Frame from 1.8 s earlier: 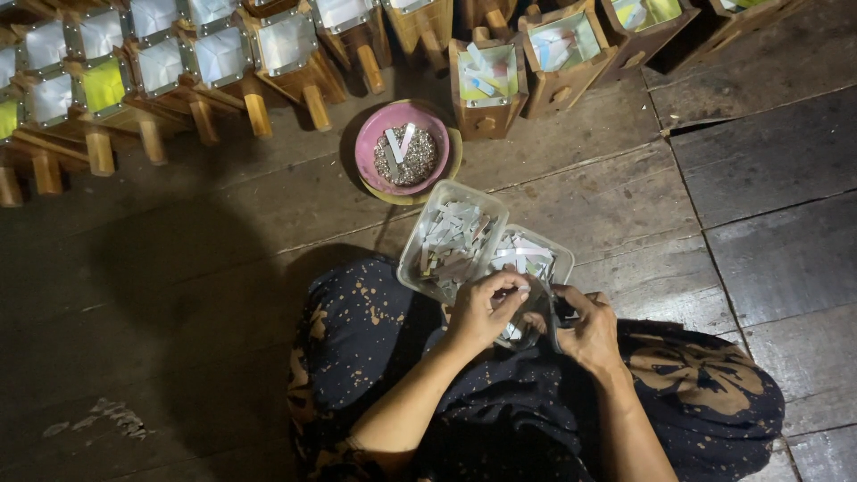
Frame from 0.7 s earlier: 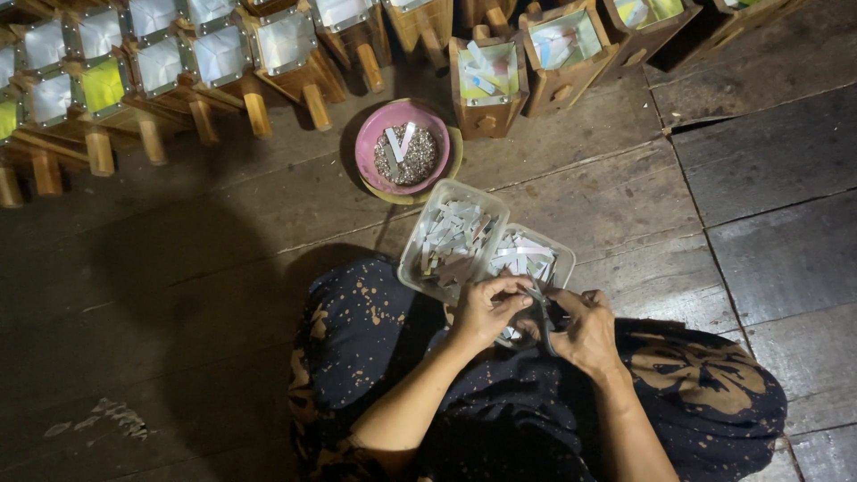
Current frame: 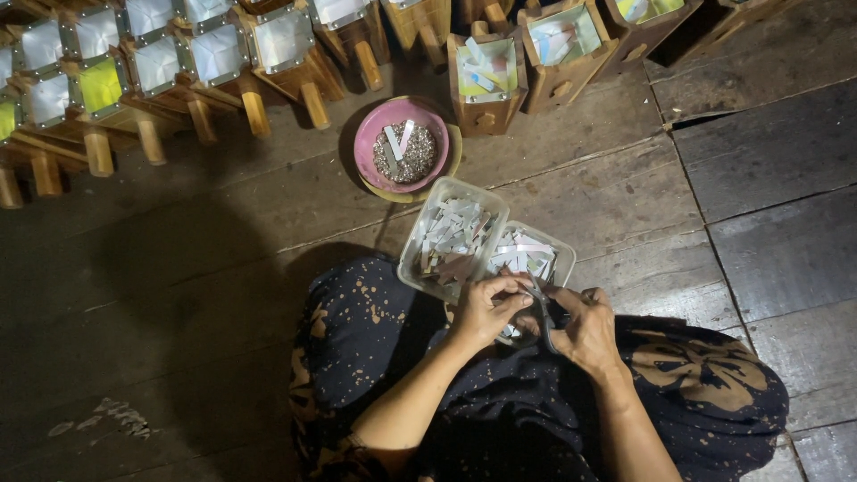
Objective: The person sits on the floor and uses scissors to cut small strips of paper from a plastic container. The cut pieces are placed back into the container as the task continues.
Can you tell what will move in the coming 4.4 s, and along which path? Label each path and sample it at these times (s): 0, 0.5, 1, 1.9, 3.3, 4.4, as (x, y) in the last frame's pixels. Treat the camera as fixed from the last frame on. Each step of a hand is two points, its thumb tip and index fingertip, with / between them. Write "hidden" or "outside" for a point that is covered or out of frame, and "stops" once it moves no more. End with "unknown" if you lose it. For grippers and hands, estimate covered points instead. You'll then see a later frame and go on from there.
left hand: (538, 298)/(533, 285) (531, 295)/(532, 283) (531, 296)/(531, 270) (519, 301)/(522, 276) (527, 296)/(523, 275) (531, 298)/(525, 280)

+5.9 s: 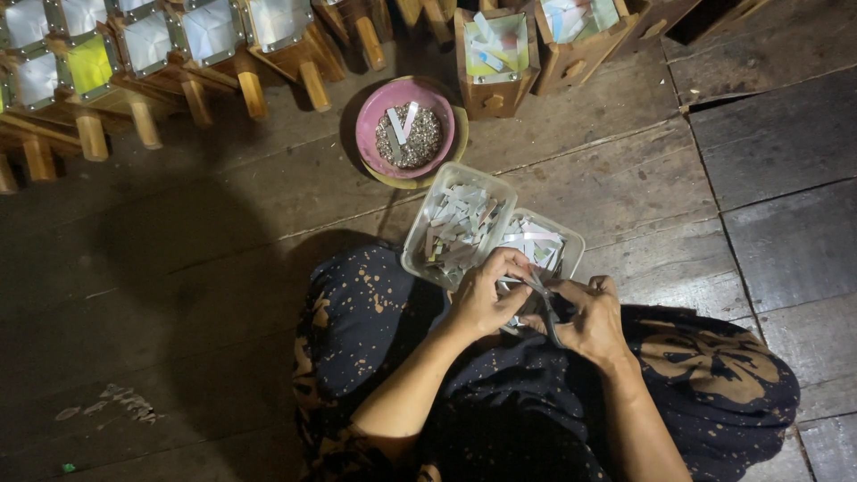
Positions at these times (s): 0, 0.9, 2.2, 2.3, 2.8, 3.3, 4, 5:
dark-handled scissors: (546, 301) (546, 303) (572, 289) (573, 289) (563, 300) (554, 304) (554, 303) (563, 301)
left hand: (530, 292)/(528, 266) (529, 291)/(526, 266) (541, 299)/(529, 298) (548, 298)/(532, 292) (529, 280)/(532, 263) (541, 290)/(547, 272) (541, 293)/(538, 283) (526, 282)/(535, 260)
right hand: (536, 323)/(544, 292) (538, 317)/(540, 288) (550, 301)/(567, 279) (551, 299)/(569, 277) (535, 310)/(549, 288) (545, 314)/(552, 291) (548, 318)/(556, 292) (525, 315)/(542, 291)

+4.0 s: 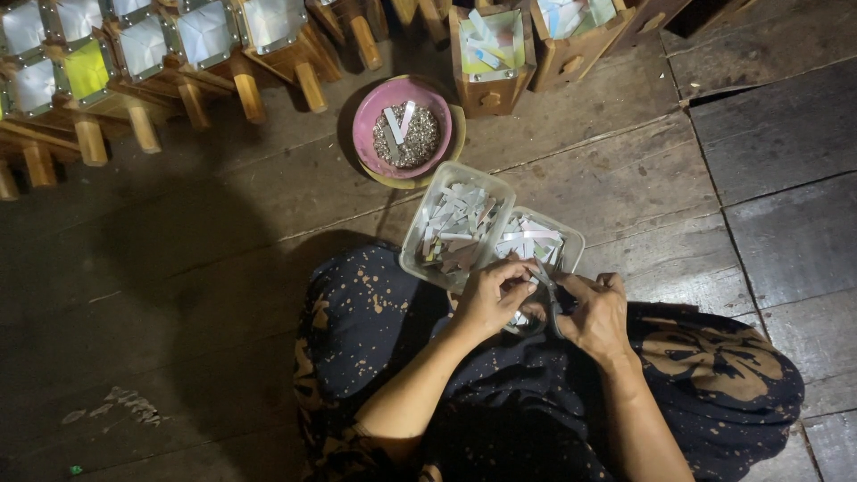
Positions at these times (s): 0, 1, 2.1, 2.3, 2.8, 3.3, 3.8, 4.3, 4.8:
left hand: (538, 287)/(536, 278) (523, 277)/(532, 254) (524, 290)/(529, 260) (525, 288)/(531, 258) (524, 269)/(518, 257) (528, 277)/(527, 257) (535, 282)/(530, 261) stops
right hand: (547, 312)/(555, 287) (524, 310)/(540, 286) (539, 324)/(550, 290) (537, 323)/(548, 289) (527, 310)/(536, 285) (538, 314)/(547, 287) (545, 310)/(549, 285) stops

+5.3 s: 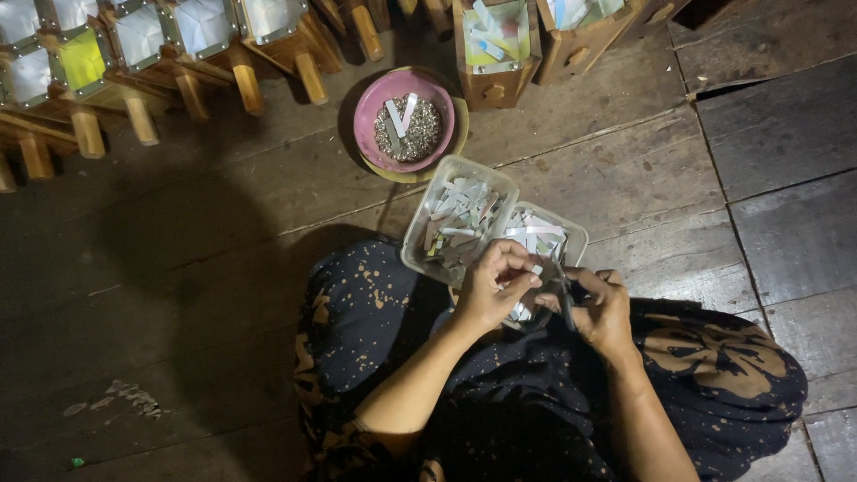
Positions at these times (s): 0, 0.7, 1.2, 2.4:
small white paper strip: (534, 269) (517, 273) (516, 272) hidden
left hand: (535, 276)/(524, 255) (532, 280)/(528, 258) (532, 281)/(527, 259) (504, 315)/(510, 297)
right hand: (526, 302)/(539, 276) (543, 311)/(552, 288) (550, 312)/(551, 284) (548, 295)/(565, 269)

